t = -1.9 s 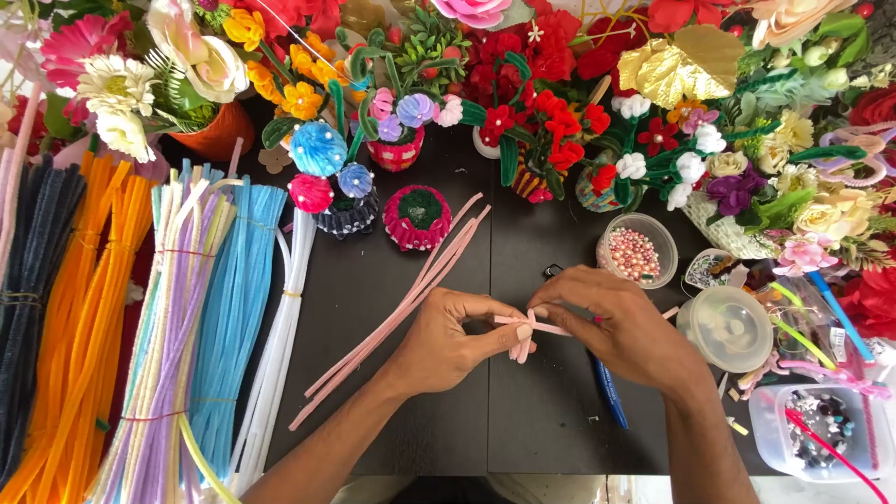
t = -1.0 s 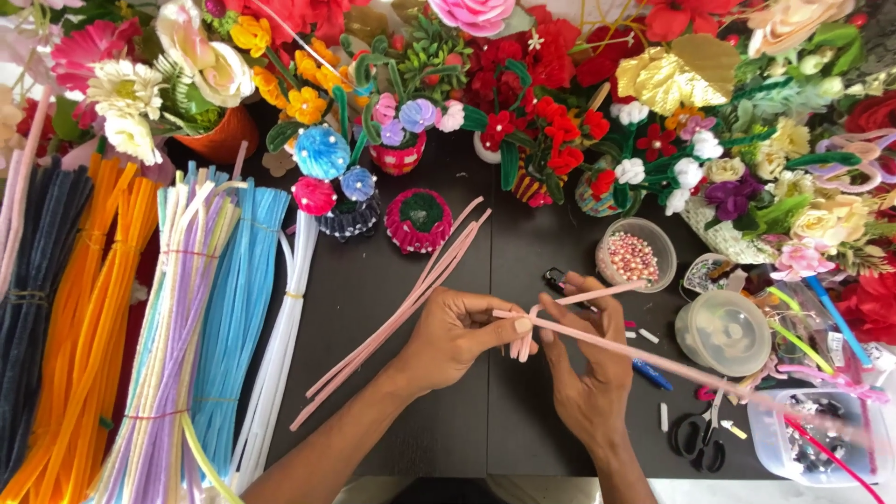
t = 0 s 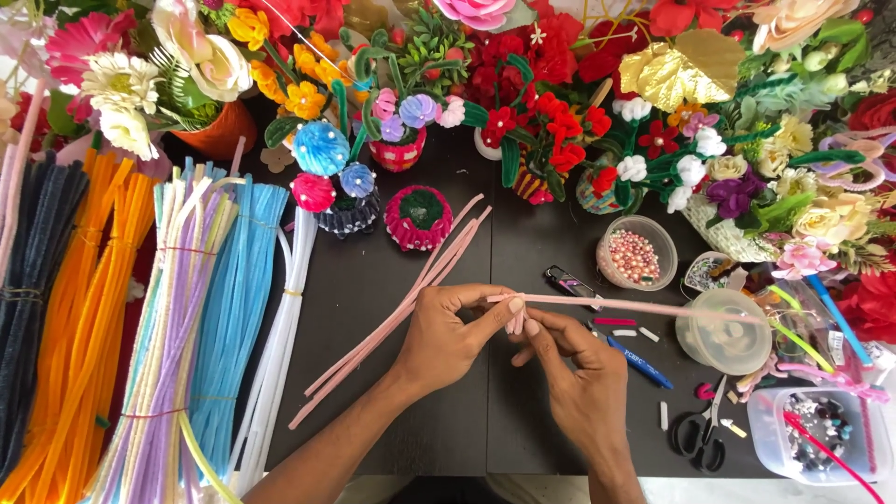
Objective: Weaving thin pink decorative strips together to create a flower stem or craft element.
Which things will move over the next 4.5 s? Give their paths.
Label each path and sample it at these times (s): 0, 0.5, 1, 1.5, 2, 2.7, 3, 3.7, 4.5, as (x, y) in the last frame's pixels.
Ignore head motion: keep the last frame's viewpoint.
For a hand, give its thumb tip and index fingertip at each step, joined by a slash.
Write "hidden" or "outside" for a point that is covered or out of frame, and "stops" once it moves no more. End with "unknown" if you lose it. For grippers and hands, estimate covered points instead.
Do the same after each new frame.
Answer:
left hand: (523, 300)/(520, 328) (516, 295)/(524, 290) (521, 306)/(524, 293) (519, 310)/(525, 300) (517, 309)/(522, 292) (525, 314)/(530, 307) (519, 301)/(525, 303) (518, 302)/(524, 298) (516, 299)/(523, 295)
right hand: (530, 327)/(519, 314) (522, 321)/(511, 322) (524, 322)/(507, 332) (519, 342)/(522, 333) (521, 338)/(518, 327) (525, 335)/(516, 327) (525, 331)/(518, 313) (519, 328)/(510, 336) (519, 325)/(517, 338)

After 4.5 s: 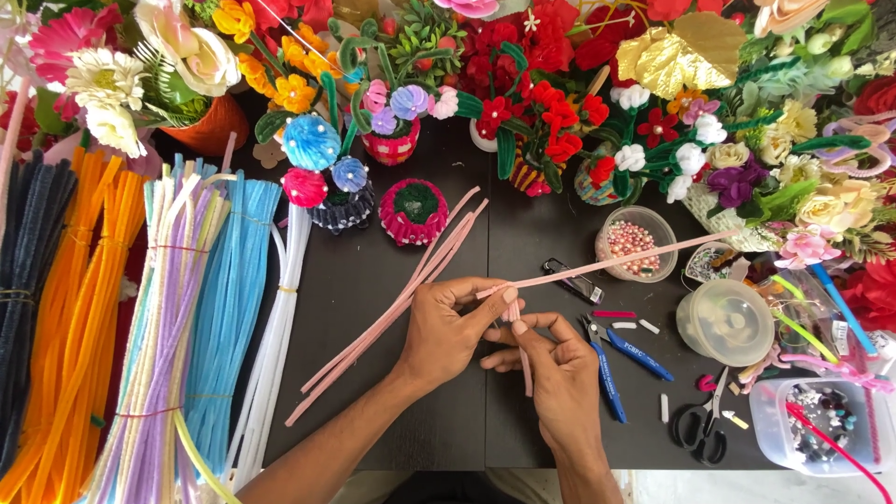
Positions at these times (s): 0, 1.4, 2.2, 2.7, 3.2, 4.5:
woven pink pipe cleaner piece with long stem: (550, 277) (551, 282) (553, 289) (556, 303) (554, 284) (554, 298)
left hand: (511, 292)/(518, 288) (512, 294)/(519, 290) (515, 302)/(521, 296) (525, 315)/(529, 307) (515, 295)/(521, 297) (521, 307)/(529, 304)
right hand: (515, 318)/(513, 331) (519, 323)/(509, 336) (518, 323)/(513, 336) (523, 328)/(524, 348) (535, 344)/(530, 326) (525, 329)/(525, 315)

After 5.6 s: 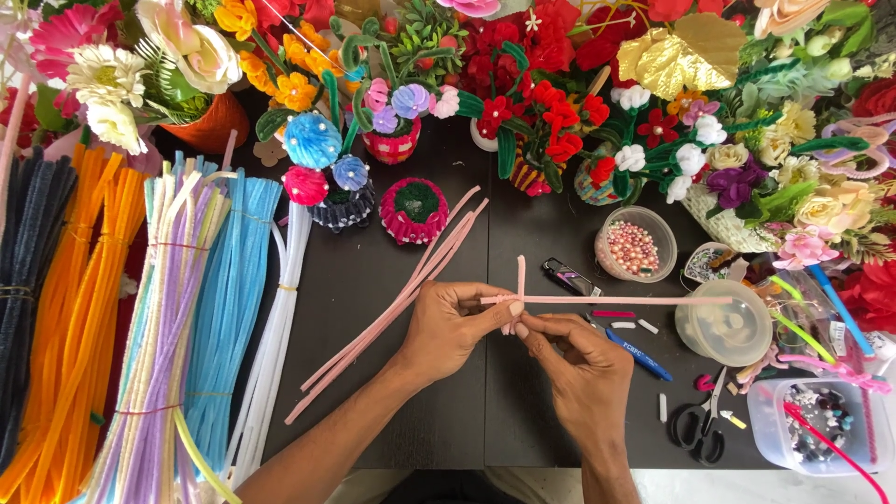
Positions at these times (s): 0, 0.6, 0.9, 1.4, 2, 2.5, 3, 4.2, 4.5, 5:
woven pink pipe cleaner piece with long stem: (552, 300) (553, 303) (553, 302) (550, 292) (557, 320) (559, 329) (556, 333) (548, 306) (547, 304) (530, 315)
left hand: (520, 306)/(524, 304) (520, 307)/(526, 309) (518, 307)/(522, 305) (517, 301)/(522, 306) (527, 323)/(527, 330) (539, 332)/(539, 327) (543, 337)/(542, 332) (525, 307)/(526, 326) (525, 307)/(531, 314) (531, 319)/(535, 328)
right hand: (520, 332)/(522, 317) (520, 338)/(526, 325) (517, 333)/(528, 329) (521, 330)/(538, 322) (541, 322)/(548, 282) (537, 305)/(535, 286) (532, 307)/(527, 299) (510, 344)/(532, 339) (506, 338)/(531, 339) (538, 307)/(538, 274)

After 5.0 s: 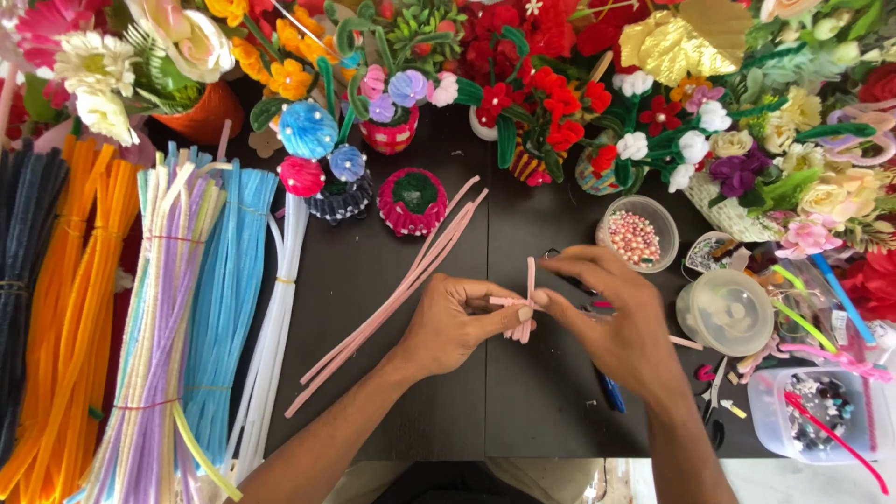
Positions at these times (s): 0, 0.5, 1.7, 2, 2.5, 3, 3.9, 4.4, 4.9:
woven pink pipe cleaner piece with long stem: (529, 307) (531, 306) (548, 278) (547, 272) (548, 273) (558, 297) (549, 272) stops
left hand: (531, 311)/(534, 319) (528, 309)/(530, 300) (516, 286)/(520, 283) (510, 281)/(516, 277) (512, 282)/(515, 280) (518, 307)/(522, 295) (510, 280)/(516, 278) (510, 280)/(515, 277) (514, 284)/(522, 280)
right hand: (537, 298)/(538, 265) (543, 286)/(546, 259) (521, 315)/(517, 327) (519, 306)/(508, 318) (518, 308)/(514, 327) (522, 317)/(520, 328) (523, 313)/(518, 308) (521, 309)/(517, 303) (521, 310)/(520, 299)

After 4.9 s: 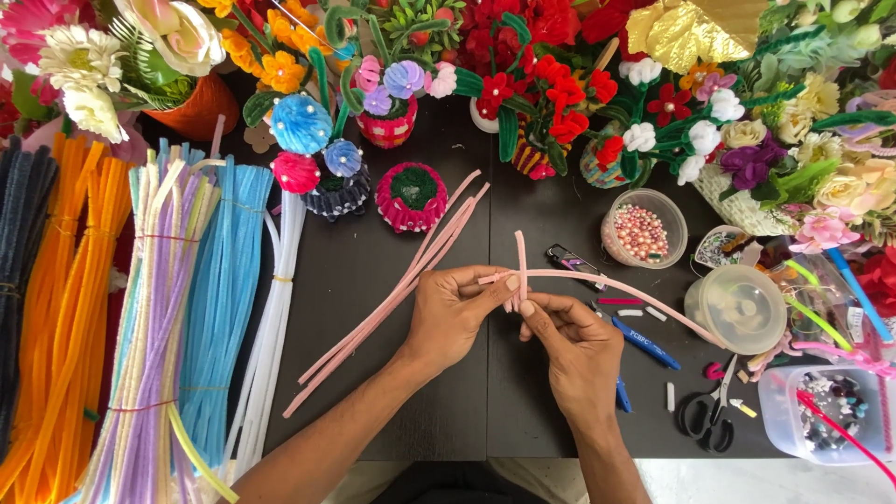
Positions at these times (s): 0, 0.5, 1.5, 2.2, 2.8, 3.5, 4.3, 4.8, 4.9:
woven pink pipe cleaner piece with long stem: (550, 273) (549, 275) (549, 285) (557, 307) (554, 301) (554, 291) (541, 291) (522, 291) (521, 290)
left hand: (516, 281)/(524, 277) (517, 282)/(523, 276) (523, 296)/(524, 288) (523, 313)/(527, 320) (522, 309)/(533, 306) (523, 300)/(528, 304) (520, 301)/(525, 301) (516, 294)/(525, 288) (517, 295)/(525, 286)
right hand: (522, 308)/(522, 296) (520, 304)/(530, 300) (519, 314)/(538, 323) (545, 301)/(547, 269) (532, 300)/(529, 286) (539, 310)/(532, 287) (538, 319)/(530, 312) (537, 309)/(526, 297) (541, 304)/(530, 297)

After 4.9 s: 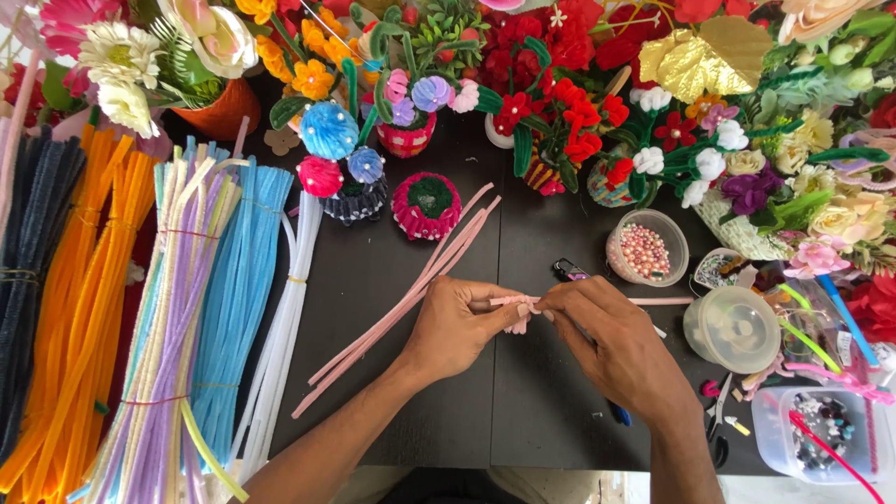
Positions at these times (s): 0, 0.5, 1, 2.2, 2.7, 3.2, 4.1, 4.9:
woven pink pipe cleaner piece with long stem: (529, 302) (532, 310) (536, 313) (532, 336) (543, 321) stops
single pink pipe cleaner: hidden hidden hidden hidden hidden (431, 251) (526, 266) (647, 387)
left hand: (528, 307)/(535, 298) (531, 319)/(539, 305) (540, 319)/(545, 308) (524, 336)/(527, 338) (467, 263)/(455, 255) (434, 255)/(435, 253) (512, 291)/(513, 289) (513, 311)/(499, 303)
right hand: (552, 316)/(541, 309) (548, 299)/(538, 302) (548, 295)/(531, 294) (536, 321)/(533, 304) unknown

